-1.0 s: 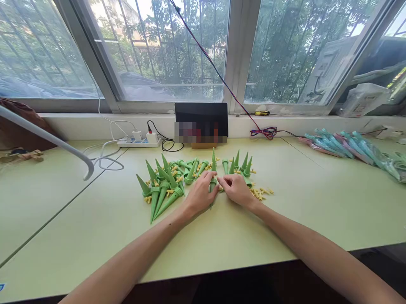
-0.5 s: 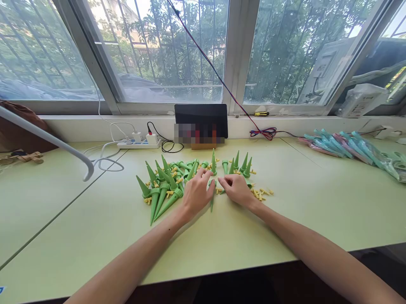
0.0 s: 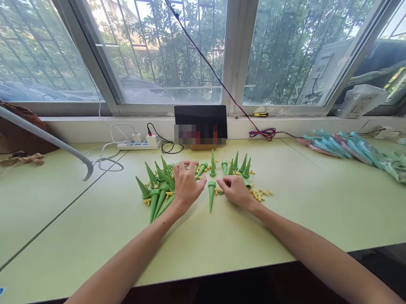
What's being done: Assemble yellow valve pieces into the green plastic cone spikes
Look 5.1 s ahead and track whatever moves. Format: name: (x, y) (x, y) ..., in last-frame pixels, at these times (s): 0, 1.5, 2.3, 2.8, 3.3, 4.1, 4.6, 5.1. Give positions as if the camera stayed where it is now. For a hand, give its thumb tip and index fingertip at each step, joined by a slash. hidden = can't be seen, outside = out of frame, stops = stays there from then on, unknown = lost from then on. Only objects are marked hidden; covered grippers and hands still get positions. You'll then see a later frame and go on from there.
green plastic cone spike: (211, 193) (211, 193) (211, 193) (209, 183) (208, 184) (207, 182) (202, 177) (204, 173)
left hand: (202, 175)/(199, 165) (200, 182)/(201, 185) (199, 182)/(206, 184) (208, 175)/(213, 173) (212, 178)/(217, 177) (209, 185)/(211, 181) (203, 181)/(207, 183) (221, 188)/(223, 186)
right hand: (218, 180)/(229, 190) (217, 182)/(228, 191) (214, 186)/(221, 195) (211, 191)/(211, 188) (213, 189)/(213, 192) (223, 171)/(223, 178) (223, 171)/(223, 178) (247, 156)/(242, 165)

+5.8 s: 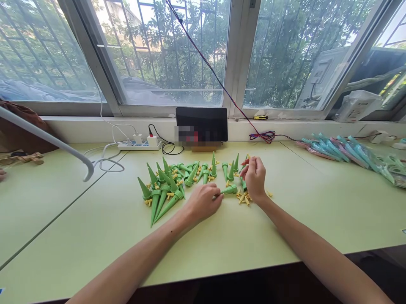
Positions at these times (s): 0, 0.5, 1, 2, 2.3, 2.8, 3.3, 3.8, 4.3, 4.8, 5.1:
green plastic cone spike: (227, 191) (222, 189) (222, 179) (219, 179) (216, 178) (218, 178) (218, 180) (220, 182) (221, 184) (221, 181) (220, 181)
small yellow valve piece: (248, 158) (245, 158) (228, 168) (222, 181) (219, 185) (219, 188) (219, 186) stops
left hand: (222, 195)/(219, 204) (221, 195)/(223, 189) (220, 184)/(219, 174) (225, 189)/(217, 177) (221, 188)/(215, 182) (226, 192)/(215, 191) (226, 194)/(218, 194) (225, 190)/(219, 189) (224, 188)/(219, 186) (224, 190)/(218, 186) (222, 191)/(217, 188)
right hand: (253, 156)/(247, 165) (248, 159)/(242, 168) (229, 166)/(230, 178) (222, 179)/(224, 189) (220, 182)/(224, 193) (220, 184)/(225, 196) (219, 185)/(226, 198) (219, 180)/(228, 193) (219, 179)/(228, 192) (218, 180)/(218, 186) (220, 180)/(219, 188)

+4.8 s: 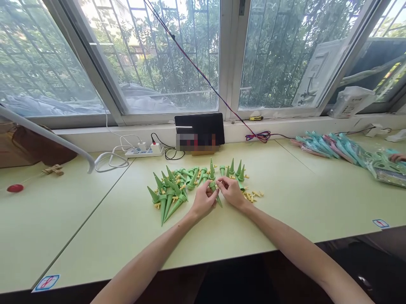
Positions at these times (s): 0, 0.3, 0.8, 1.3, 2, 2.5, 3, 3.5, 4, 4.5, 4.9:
right hand: (216, 182)/(216, 186) (218, 181)/(218, 188) (218, 182)/(218, 187) (218, 182)/(218, 187) (217, 182)/(217, 184) (217, 182)/(218, 185) (216, 186)/(215, 185) (217, 185)/(216, 188) (218, 183)/(223, 191) stops

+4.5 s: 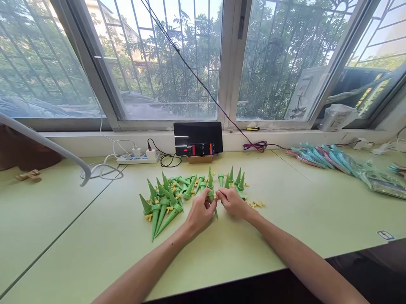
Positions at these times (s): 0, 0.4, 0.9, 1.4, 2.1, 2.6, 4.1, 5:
left hand: (217, 199)/(214, 198) (217, 199)/(214, 198) (217, 200)/(214, 198) (216, 198)/(213, 198) (215, 197)/(212, 196) (218, 201)/(216, 200) (214, 190)/(210, 195) (214, 191)/(211, 199)
right hand: (217, 192)/(222, 200) (216, 191)/(222, 201) (216, 190)/(225, 202) (216, 190)/(222, 201) (214, 194)/(217, 198) (217, 192)/(225, 200) (215, 194)/(211, 194) (214, 193)/(219, 205)

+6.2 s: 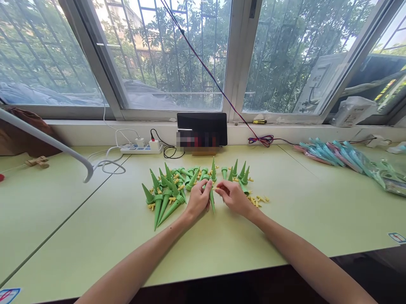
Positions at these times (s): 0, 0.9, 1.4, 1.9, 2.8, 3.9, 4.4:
left hand: (214, 181)/(213, 190) (218, 185)/(213, 196) (219, 189)/(214, 199) (217, 185)/(214, 194) (216, 184)/(214, 191) (217, 183)/(215, 191) (216, 181)/(215, 190)

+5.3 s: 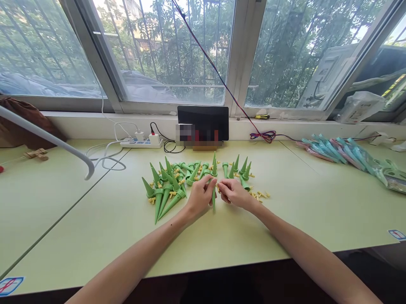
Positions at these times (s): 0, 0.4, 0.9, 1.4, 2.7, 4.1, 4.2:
right hand: (216, 185)/(222, 194) (217, 185)/(222, 194) (217, 185)/(222, 194) (224, 172)/(223, 185) (226, 172)/(227, 177) (241, 185)/(249, 188) (244, 188)/(249, 190)

